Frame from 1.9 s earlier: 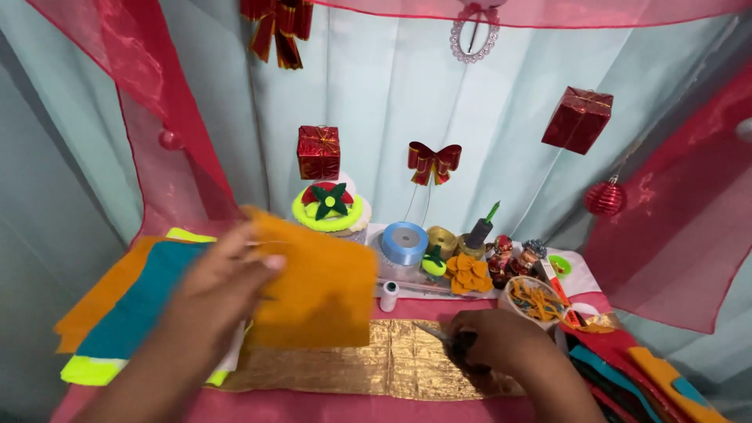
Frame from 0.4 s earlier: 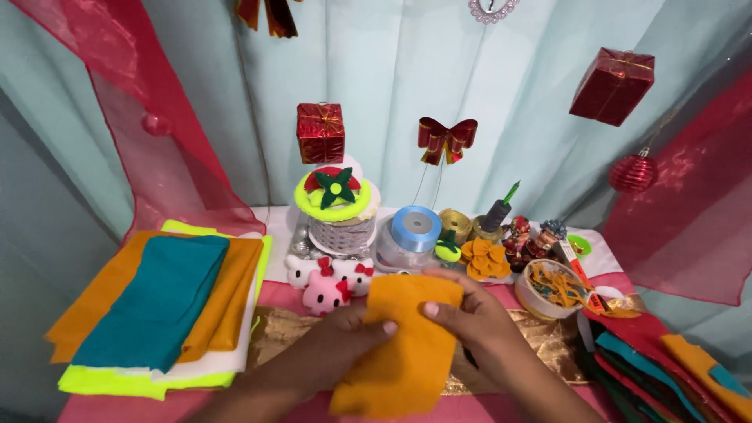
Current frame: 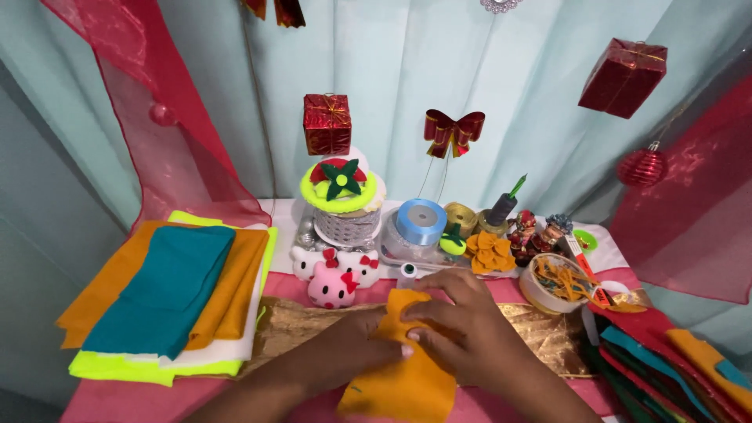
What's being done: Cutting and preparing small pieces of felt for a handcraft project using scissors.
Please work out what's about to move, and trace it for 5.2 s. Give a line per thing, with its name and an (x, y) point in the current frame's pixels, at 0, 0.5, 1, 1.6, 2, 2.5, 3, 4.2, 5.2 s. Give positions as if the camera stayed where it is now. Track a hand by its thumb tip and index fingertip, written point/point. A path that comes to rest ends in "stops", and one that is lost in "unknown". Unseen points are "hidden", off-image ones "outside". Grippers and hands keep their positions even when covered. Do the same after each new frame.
orange felt piece: (402, 364) (409, 358) (412, 360) (398, 342) (397, 360) (403, 364) (394, 353) (130, 272) (148, 255)
left hand: (411, 349)/(427, 330) (405, 354)/(422, 331) (403, 351)/(426, 329) (397, 311)/(395, 288) (383, 322)/(402, 280) (401, 336)/(421, 323) (392, 314)/(410, 296) (243, 268)/(222, 240) (221, 267)/(215, 238)
right hand: (411, 330)/(404, 315) (442, 302)/(439, 298) (471, 274)/(464, 273) (442, 294)/(435, 286) (423, 309)/(413, 282) (424, 306)/(417, 285) (577, 255)/(566, 237) (532, 255)/(533, 241) (506, 275)/(501, 268)

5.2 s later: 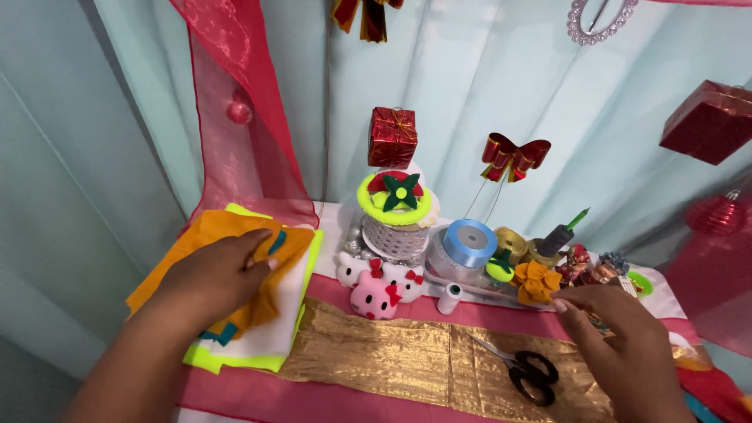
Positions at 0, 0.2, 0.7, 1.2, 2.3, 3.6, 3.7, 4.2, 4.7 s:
orange felt piece: (211, 241) (205, 236) (185, 131) (194, 225) (201, 302) stops
large teal felt piece: (221, 334) (256, 289) (185, 227) (216, 275) (469, 341) (414, 270) (410, 267) (430, 291) (457, 297)
left hand: (274, 260)/(268, 232) (269, 286)/(262, 234) (170, 220)/(153, 144) (222, 260)/(208, 232) (473, 371)/(494, 346) (353, 237)/(372, 226) (351, 233)/(372, 223) (366, 245)/(384, 234) (395, 266)/(414, 258)
right hand: (560, 306)/(552, 299) (563, 304)/(555, 298) (569, 301)/(564, 293) (565, 300)/(560, 291) (486, 344)/(493, 368) (608, 397)/(608, 405) (609, 381)/(594, 413) (474, 358)/(466, 338) (528, 319)/(514, 276)

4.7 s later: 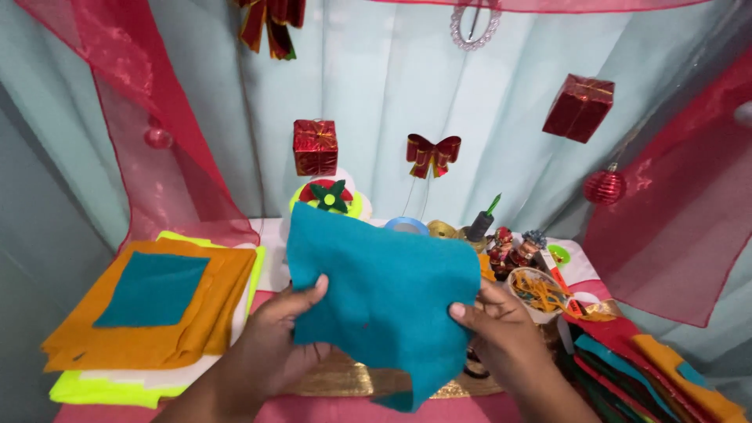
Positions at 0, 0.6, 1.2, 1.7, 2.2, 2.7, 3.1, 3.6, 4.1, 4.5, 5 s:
large teal felt piece: (385, 294) (390, 312) (390, 315) (398, 322) (372, 316) (387, 344) (400, 346) (403, 350) (408, 355) (405, 359) (371, 338)
left hand: (320, 272)/(346, 263) (339, 288)/(336, 266) (346, 291)/(332, 265) (353, 295)/(354, 286) (374, 311)/(384, 295) (382, 313)/(387, 301) (382, 309)/(389, 301) (385, 320)/(400, 310) (400, 343)/(410, 324) (396, 345)/(403, 325) (367, 307)/(371, 286)
right hand: (455, 304)/(444, 268) (474, 290)/(453, 264) (452, 319)/(433, 293) (451, 294)/(450, 292) (389, 352)/(384, 300) (424, 318)/(422, 295) (441, 296)/(432, 312) (447, 306)/(426, 294) (420, 310)/(419, 291) (439, 299)/(432, 302) (462, 329)/(463, 345)

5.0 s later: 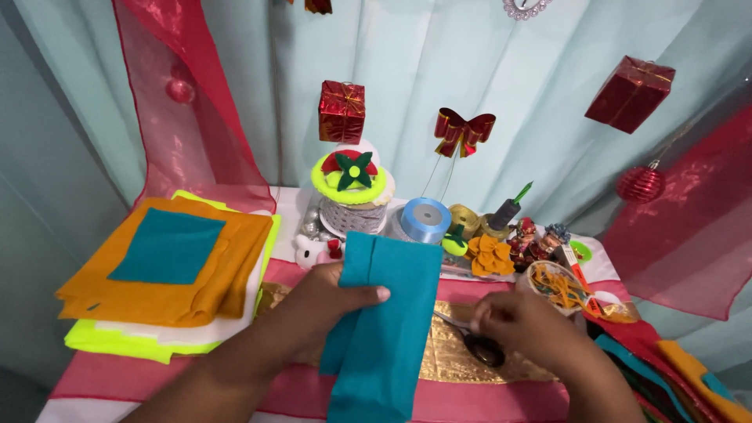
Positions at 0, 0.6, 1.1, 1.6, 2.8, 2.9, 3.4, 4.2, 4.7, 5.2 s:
large teal felt piece: (388, 320) (381, 317) (372, 318) (375, 332) (385, 336) (387, 336) (378, 320) (384, 329) (386, 328) (391, 343)
black-handled scissors: (475, 341) (470, 336) (466, 322) (483, 341) (422, 334) (429, 336) (478, 334) (470, 352) (473, 342) (473, 357)
left hand: (388, 288)/(390, 267) (384, 283)/(380, 264) (375, 279)/(371, 252) (379, 291)/(379, 265) (399, 316)/(400, 295) (400, 322)/(401, 294) (381, 293)/(363, 254) (386, 306)/(381, 274) (399, 313)/(389, 270) (402, 326)/(390, 293)
right hand: (478, 319)/(477, 336) (497, 360)/(475, 340) (476, 343)/(477, 316) (487, 356)/(453, 320) (398, 354)/(418, 297) (402, 354)/(422, 295) (469, 359)/(456, 310) (465, 384)/(450, 347) (482, 359)/(458, 339) (469, 387)/(449, 348)

